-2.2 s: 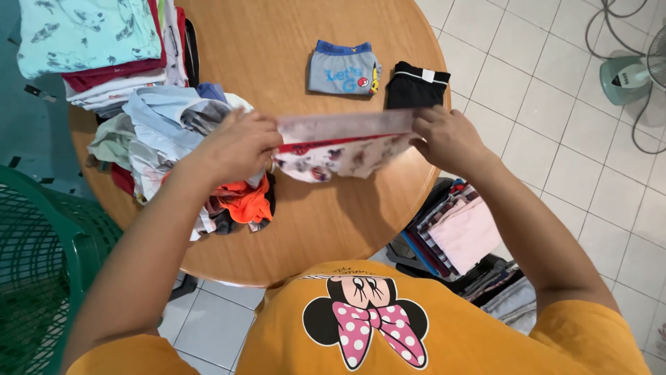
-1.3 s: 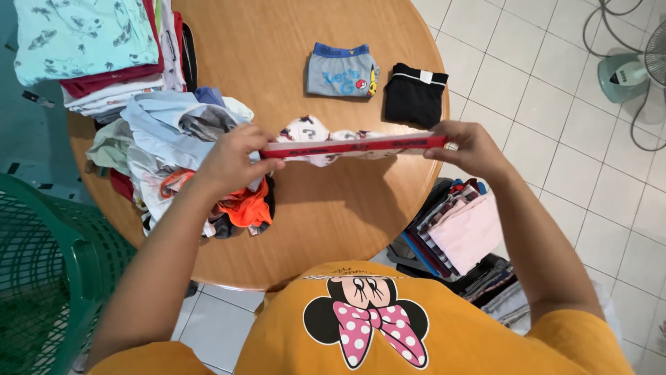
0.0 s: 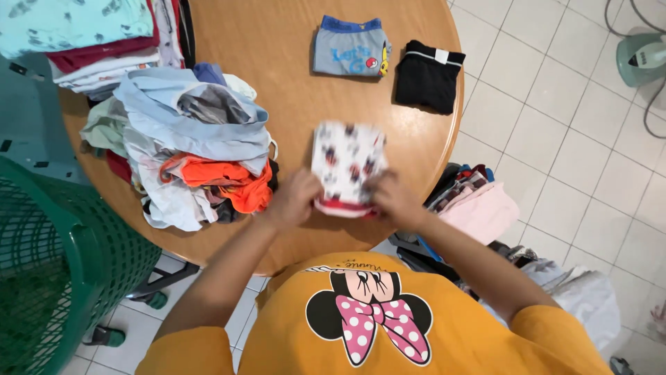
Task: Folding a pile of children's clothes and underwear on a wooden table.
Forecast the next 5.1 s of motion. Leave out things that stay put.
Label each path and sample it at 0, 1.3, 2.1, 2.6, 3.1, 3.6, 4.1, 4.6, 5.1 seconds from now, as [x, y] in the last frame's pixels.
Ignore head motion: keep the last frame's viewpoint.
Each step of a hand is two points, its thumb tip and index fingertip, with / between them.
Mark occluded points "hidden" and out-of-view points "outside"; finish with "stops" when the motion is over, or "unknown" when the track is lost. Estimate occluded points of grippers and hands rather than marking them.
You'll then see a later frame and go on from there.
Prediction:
white cartoon-print boxers with red waistband: [348, 170] [363, 118] [368, 50] [346, 48] stops
light blue underwear: [196, 117] [196, 117] [196, 117] [196, 117] [193, 110] [213, 144] [291, 159] [291, 134] [318, 165]
left hand: [313, 199]/[317, 196] [344, 113]/[331, 111] [363, 69]/[358, 34] [333, 128]/[326, 114] [211, 183]/[201, 175] [297, 164]/[256, 128] [222, 122]/[208, 104] [207, 96]/[272, 91] [240, 129]/[256, 128]
right hand: [376, 211]/[374, 200] [382, 117]/[390, 115] [368, 65]/[379, 32] [323, 72]/[322, 65] [219, 136]/[218, 123] [296, 171]/[276, 135] [369, 125]/[375, 125] [344, 153]/[342, 143] [406, 164]/[396, 162]

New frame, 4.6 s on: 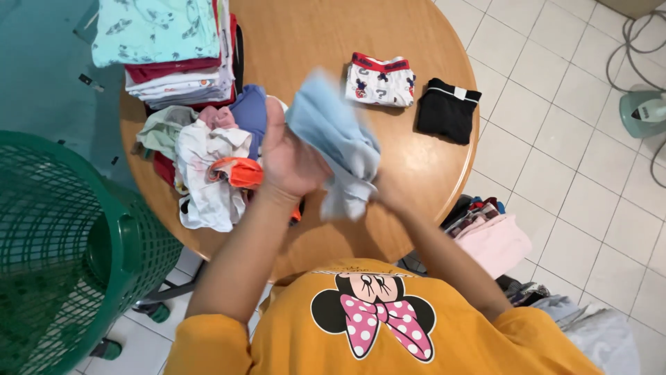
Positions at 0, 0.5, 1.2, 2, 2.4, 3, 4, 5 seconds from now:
light blue underwear: [336, 141] [355, 170] [377, 169] [394, 135] [394, 151] [423, 144] [374, 160] [372, 173]
left hand: [281, 101]/[335, 100] [290, 136]/[300, 137] [386, 136]/[384, 134] [325, 113]/[340, 102] [317, 145]/[308, 138] [350, 103]/[337, 88] [366, 215]/[367, 209] [332, 189]/[320, 174]
right hand: [370, 167]/[369, 157] [430, 176]/[421, 175] [389, 164]/[379, 147] [459, 127]/[460, 140] [464, 168]/[470, 160] [511, 171]/[524, 162] [374, 212]/[378, 194] [412, 178]/[420, 175]

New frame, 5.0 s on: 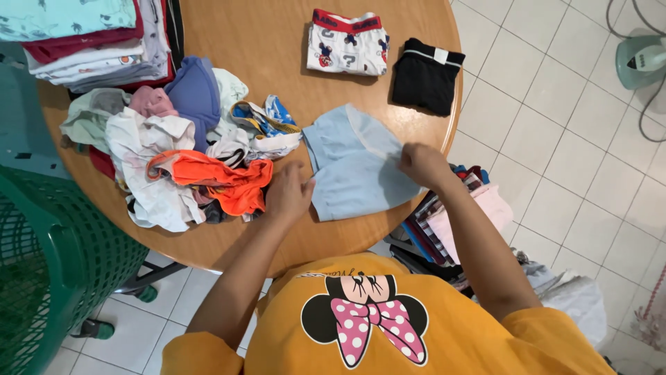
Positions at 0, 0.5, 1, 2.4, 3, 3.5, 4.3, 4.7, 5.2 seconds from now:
light blue underwear: [356, 162] [358, 167] [373, 181] [369, 159] [374, 155] [428, 78] stops
blue checkered boxers with yellow waistband: [266, 125] [266, 125] [266, 125] [266, 125] [266, 125] [266, 125] [256, 125] [316, 167] [314, 180]
left hand: [313, 182]/[299, 165] [312, 138]/[316, 129] [338, 220]/[342, 213] [353, 174]/[350, 172] [347, 179]/[340, 169] [326, 177]/[319, 168] [280, 140]/[282, 136] [294, 205]/[297, 200] [292, 186]/[289, 178]
right hand: [399, 166]/[407, 162] [373, 121]/[377, 122] [405, 190]/[400, 182] [379, 164]/[394, 158] [385, 160]/[387, 147] [442, 82]/[448, 66] [374, 130]/[381, 116] [363, 149]/[365, 141] [338, 144]/[345, 128]

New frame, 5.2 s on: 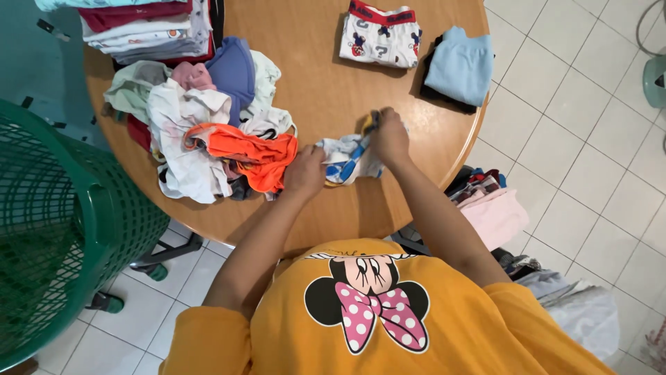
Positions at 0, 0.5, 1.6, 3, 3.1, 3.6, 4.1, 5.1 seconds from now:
blue checkered boxers with yellow waistband: [351, 156] [364, 145] [438, 212] [437, 129] [451, 124] [389, 143] [378, 129] [369, 153]
left hand: [325, 164]/[323, 156] [329, 128]/[358, 117] [388, 226]/[386, 202] [354, 159]/[350, 151] [363, 184]/[371, 176] [338, 199]/[342, 188] [343, 173]/[341, 163] [344, 161]/[352, 157]
right hand: [374, 126]/[382, 111] [356, 186]/[355, 181] [489, 244]/[477, 220] [524, 106]/[524, 98] [528, 92]/[530, 76] [362, 113]/[362, 94] [378, 195]/[381, 181] [347, 213]/[332, 195]

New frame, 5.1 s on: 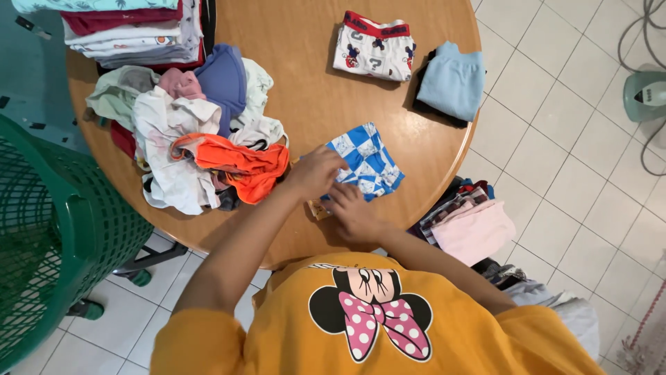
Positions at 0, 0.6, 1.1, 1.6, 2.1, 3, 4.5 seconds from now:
blue checkered boxers with yellow waistband: [361, 167] [353, 178] [360, 169] [390, 70] [396, 41] [376, 46] [376, 46]
bright orange garment: [237, 162] [237, 162] [237, 162] [237, 162] [237, 162] [229, 165] [258, 190]
left hand: [336, 172]/[344, 168] [325, 160]/[327, 172] [337, 168]/[325, 151] [362, 67]/[350, 65] [385, 63]/[392, 35] [238, 191]/[234, 181] [302, 148]/[308, 136]
right hand: [338, 224]/[323, 206] [371, 187]/[364, 183] [375, 173]/[396, 164] [420, 64]/[429, 58] [395, 60]/[401, 30] [225, 119]/[220, 92] [352, 158]/[357, 138]

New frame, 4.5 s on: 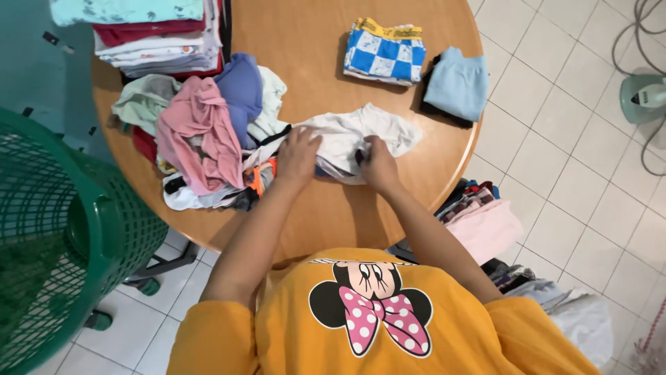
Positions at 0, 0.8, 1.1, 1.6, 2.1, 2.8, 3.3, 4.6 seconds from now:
white boxers with navy waistband: [352, 142] [372, 180] [367, 156] [335, 151] [400, 85] [371, 148] [443, 128] [363, 155]
left hand: [314, 150]/[320, 138] [353, 171]/[370, 164] [341, 154]/[388, 120] [266, 98]/[298, 91] [310, 145]/[310, 141] [314, 137]/[309, 125] [355, 184]/[361, 182] [332, 195]/[320, 172]
right hand: [361, 159]/[366, 139] [388, 148]/[385, 138] [363, 173]/[362, 165] [395, 198]/[369, 161] [418, 123]/[414, 104] [433, 154]/[439, 147] [513, 98]/[518, 89] [414, 184]/[408, 179]

